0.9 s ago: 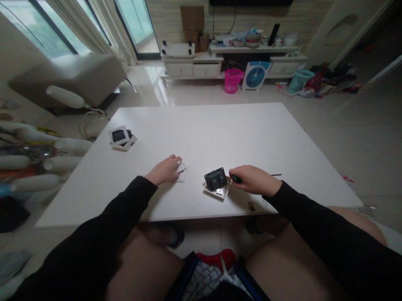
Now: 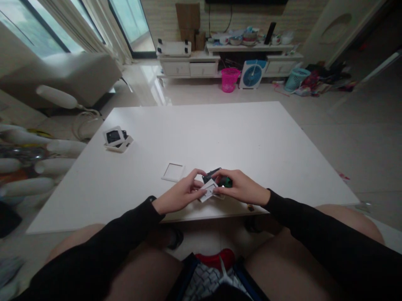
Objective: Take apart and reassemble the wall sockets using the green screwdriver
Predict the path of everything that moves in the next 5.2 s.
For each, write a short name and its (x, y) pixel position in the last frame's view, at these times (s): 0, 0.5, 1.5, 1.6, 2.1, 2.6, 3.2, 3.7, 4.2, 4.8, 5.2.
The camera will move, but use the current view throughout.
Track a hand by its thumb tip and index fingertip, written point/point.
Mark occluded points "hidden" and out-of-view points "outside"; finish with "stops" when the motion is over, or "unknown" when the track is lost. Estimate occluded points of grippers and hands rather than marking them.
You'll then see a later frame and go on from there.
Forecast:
green screwdriver: (227, 182) (232, 180) (233, 178) (234, 178) (235, 182) (224, 189) (227, 184) (227, 184) (227, 183) (229, 183) (232, 181)
white socket faceplate: (209, 190) (219, 186) (195, 194) stops
white square socket frame: (173, 172) (173, 172) (178, 172) (179, 171) (179, 173) (182, 166) (192, 180) (194, 182) (195, 179) (198, 178) (200, 179)
black socket module: (212, 176) (212, 176) (212, 176) (212, 176) (212, 176) (212, 176) (212, 176) (212, 176) (212, 176) (202, 181) (200, 178)
white socket back box: (218, 193) (218, 193) (218, 193) (218, 193) (218, 193) (218, 193) (218, 193) (218, 193) (218, 193) (202, 193) (200, 190)
left hand: (208, 190)/(207, 179) (185, 182)/(187, 163) (177, 184)/(185, 165) (174, 183)/(183, 163) (180, 183)/(184, 166) (193, 175)/(189, 158) (198, 191)/(201, 169) (200, 192)/(204, 169) (195, 193)/(203, 172) (203, 208)/(204, 172) (198, 200)/(199, 174)
right hand: (214, 189)/(212, 182) (229, 182)/(225, 182) (232, 182)/(232, 181) (232, 182)/(231, 181) (235, 185)/(228, 184) (223, 192)/(217, 192) (225, 187)/(221, 188) (224, 186)/(222, 187) (226, 187)/(223, 187) (226, 186)/(224, 186) (230, 184)/(228, 184)

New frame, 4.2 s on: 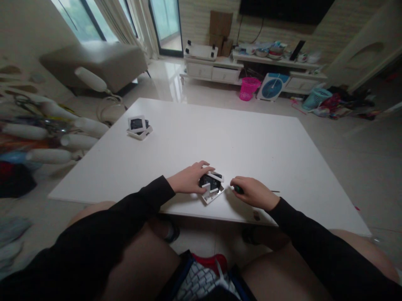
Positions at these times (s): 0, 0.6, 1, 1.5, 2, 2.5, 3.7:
green screwdriver: (237, 188) (239, 188) (243, 187) (248, 186) (249, 185) (245, 179) (190, 155)
white socket faceplate: (209, 191) (210, 191) (210, 189) (167, 159) (110, 154) hidden (107, 154)
white square socket frame: (213, 177) (214, 177) (213, 178) (167, 151) (109, 146) (99, 146) (99, 146)
black socket module: (211, 181) (215, 181) (214, 178) (168, 148) (106, 144) (99, 148) (99, 148)
white socket back box: (212, 194) (213, 193) (211, 190) (169, 160) (114, 154) hidden (110, 158)
left hand: (205, 191)/(216, 173) (210, 208)/(216, 173) (206, 199)/(212, 174) (169, 169)/(163, 153) (122, 164)/(106, 148) (149, 154)/(134, 132) (195, 158)/(193, 161)
right hand: (235, 191)/(232, 190) (236, 191)/(234, 190) (241, 189)/(239, 189) (244, 187)/(241, 188) (244, 187)/(242, 188) (252, 187)/(244, 183) (242, 202)/(231, 177)

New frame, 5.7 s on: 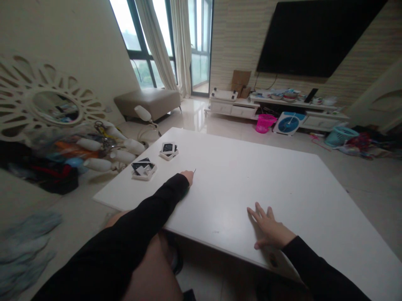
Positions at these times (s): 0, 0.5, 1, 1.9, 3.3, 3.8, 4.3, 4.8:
green screwdriver: (192, 174) (192, 174) (193, 174) hidden (186, 186) stops
white square socket frame: (168, 148) (168, 148) (168, 148) (168, 148) (168, 148) (168, 148) (181, 147) (195, 145)
black socket module: (168, 148) (168, 148) (168, 148) (168, 148) (168, 148) (168, 148) (181, 147) (196, 146)
white socket back box: (169, 155) (169, 155) (169, 155) (169, 155) (169, 155) (169, 154) (181, 153) (195, 153)

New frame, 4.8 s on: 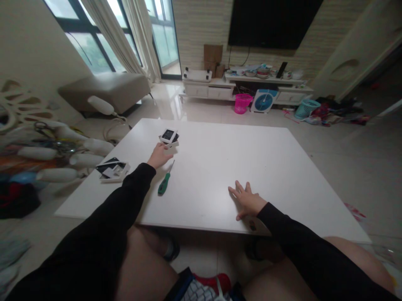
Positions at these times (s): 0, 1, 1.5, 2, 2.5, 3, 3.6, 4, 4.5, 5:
white square socket frame: (168, 135) (221, 175) (221, 179) (221, 182) (221, 182) (223, 184) (238, 174) (235, 179) (236, 181) (236, 185)
black socket module: (169, 135) (222, 175) (221, 179) (218, 180) (218, 180) (218, 180) (218, 180) (212, 183) (187, 164) (182, 165)
white socket back box: (170, 143) (218, 183) (217, 187) (213, 186) stops
left hand: (172, 155)/(168, 150) (206, 199)/(213, 189) (208, 209)/(217, 197) (212, 220)/(220, 210) (201, 195)/(212, 189) (201, 198)/(212, 195) (202, 200)/(200, 202) (206, 184)/(204, 185) (192, 164)/(193, 164) (184, 153)/(194, 165)
right hand: (238, 222)/(228, 188) (238, 223)/(228, 187) (237, 223)/(227, 188) (242, 210)/(234, 189) (239, 187)/(229, 173) (231, 191)/(224, 183) (245, 171)/(245, 170) (242, 175)/(240, 175) (242, 176)/(242, 175) (241, 177)/(243, 174)

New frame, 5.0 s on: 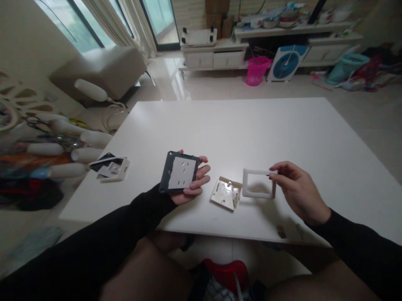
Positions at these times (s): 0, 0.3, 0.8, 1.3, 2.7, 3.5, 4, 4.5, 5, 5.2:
white square socket frame: (259, 184) (259, 173) (264, 177) (261, 179) (258, 189) (267, 190) stops
black socket module: (180, 173) (184, 163) (183, 164) (197, 162) (199, 171) stops
left hand: (185, 146)/(201, 162) (181, 146)/(193, 155) (182, 148)/(193, 155) (201, 160)/(195, 154) (204, 174)/(198, 160) (201, 177)/(197, 164) (200, 177)/(198, 164) (202, 175)/(198, 163) (210, 198)/(218, 191) (209, 202)/(215, 196)
right hand: (267, 174)/(270, 170) (269, 173)/(270, 167) (274, 183)/(267, 193) (270, 183)/(263, 186) (266, 206)/(260, 206) (265, 216)/(258, 214) (267, 215)/(260, 214) (267, 210)/(266, 210) (256, 227)/(237, 220) (256, 221)/(239, 213)

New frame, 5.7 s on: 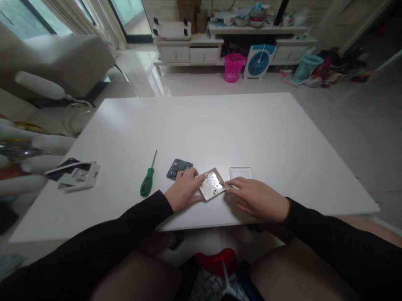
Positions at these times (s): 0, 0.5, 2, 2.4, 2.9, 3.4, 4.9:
white socket back box: (212, 185) (214, 186) (210, 173) (208, 171) (207, 170) (211, 174) (202, 170)
left hand: (203, 197)/(203, 184) (203, 192)/(203, 190) (202, 184)/(196, 189) (203, 182)/(197, 186) (208, 181)/(200, 186) (204, 183)/(201, 186) (197, 181)/(192, 181)
right hand: (237, 202)/(228, 197) (237, 201)/(229, 196) (236, 191)/(227, 182) (235, 195)/(228, 190) (235, 198)/(228, 193) (235, 200)/(230, 197) (234, 202)/(230, 201)

